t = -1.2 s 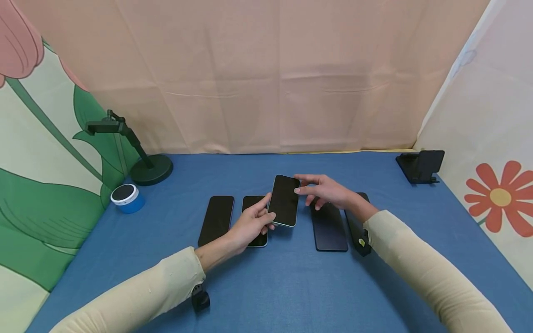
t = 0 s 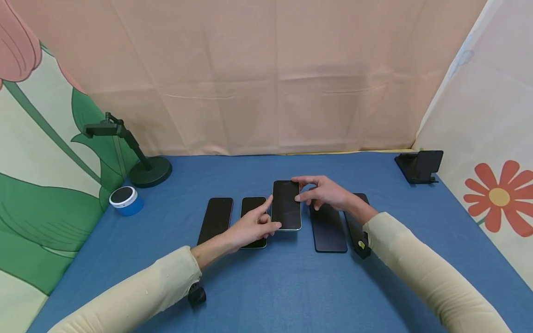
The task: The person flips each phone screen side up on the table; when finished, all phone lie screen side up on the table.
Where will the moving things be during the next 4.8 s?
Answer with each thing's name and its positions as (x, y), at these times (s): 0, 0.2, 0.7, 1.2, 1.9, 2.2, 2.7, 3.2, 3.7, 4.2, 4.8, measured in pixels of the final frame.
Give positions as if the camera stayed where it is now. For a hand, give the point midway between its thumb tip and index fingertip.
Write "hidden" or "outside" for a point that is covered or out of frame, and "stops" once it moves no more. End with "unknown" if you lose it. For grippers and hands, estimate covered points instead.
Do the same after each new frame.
smartphone with pale green edge: (286, 205) (287, 206) (287, 212) (287, 218) stops
left hand: (274, 209) (274, 210) (274, 215) (274, 221) (276, 223) (277, 223) (277, 221) (278, 232) stops
right hand: (290, 188) (289, 189) (289, 195) (287, 202) stops

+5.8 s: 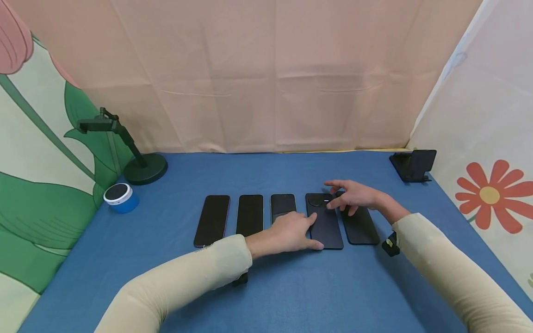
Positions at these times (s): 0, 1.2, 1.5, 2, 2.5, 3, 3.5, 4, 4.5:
dark navy smartphone: (324, 221) (324, 219) (323, 218) (323, 218) (323, 218) (322, 217) (322, 214) (320, 212) (317, 208)
left hand: (316, 230) (317, 231) (317, 231) (317, 231) (316, 231) (315, 231) (328, 226) (333, 222) (328, 218)
right hand: (322, 193) (319, 192) (318, 193) (318, 196) (317, 196) (316, 195) (315, 194) (315, 193) (314, 185)

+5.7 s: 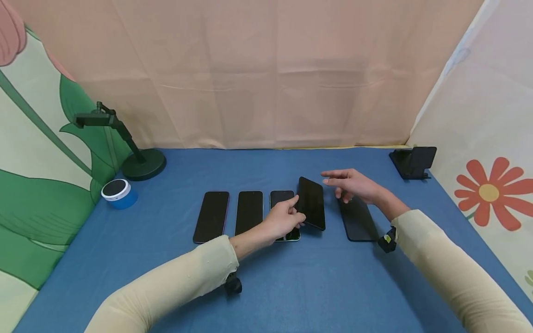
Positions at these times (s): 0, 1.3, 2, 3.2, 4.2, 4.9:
dark navy smartphone: (311, 203) (317, 204) (316, 209) (316, 212) stops
left hand: (298, 205) (304, 210) (305, 215) (305, 217) (303, 226) (304, 226)
right hand: (319, 178) (316, 186) (314, 191) stops

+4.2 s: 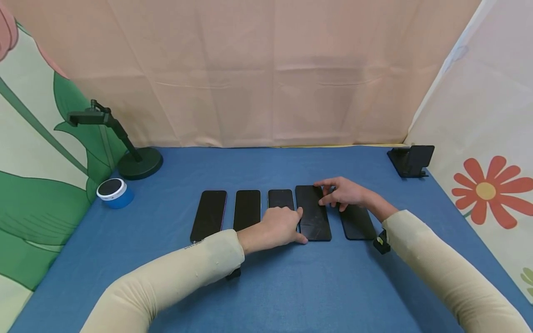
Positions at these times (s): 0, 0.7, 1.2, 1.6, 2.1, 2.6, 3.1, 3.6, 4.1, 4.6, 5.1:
black smartphone: (356, 218) (356, 218) (356, 218) (356, 218) (356, 218) (356, 218) (354, 211) (354, 209) (354, 208) stops
left hand: (301, 225) (302, 225) (308, 220) (341, 214) (351, 224) (350, 224) (350, 224) (350, 223) (350, 223) (350, 221) (365, 214)
right hand: (313, 193) (312, 193) (320, 186) (341, 181) (349, 185) stops

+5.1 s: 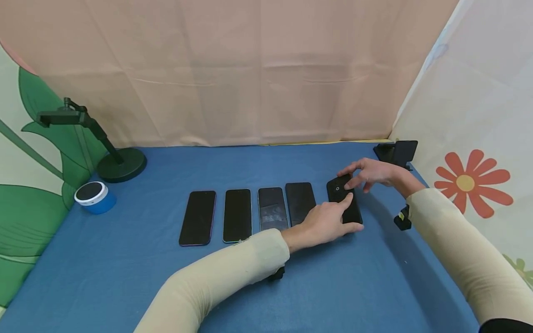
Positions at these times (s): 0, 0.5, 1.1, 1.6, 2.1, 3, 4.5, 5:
black smartphone: (345, 201) (344, 199) (341, 197) (336, 192) (332, 196) (339, 195) (339, 206) (337, 208)
left hand: (355, 210) (357, 208) (351, 206) (339, 201) (322, 195) (328, 199) (328, 210) (330, 210)
right hand: (337, 181) (335, 180) (335, 175) (336, 169) (338, 179) (338, 179) (332, 189) (333, 190)

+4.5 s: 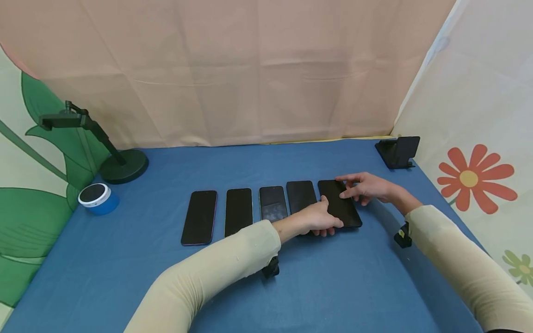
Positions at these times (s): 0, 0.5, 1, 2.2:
left hand: (329, 208) (332, 208) (332, 219) unknown

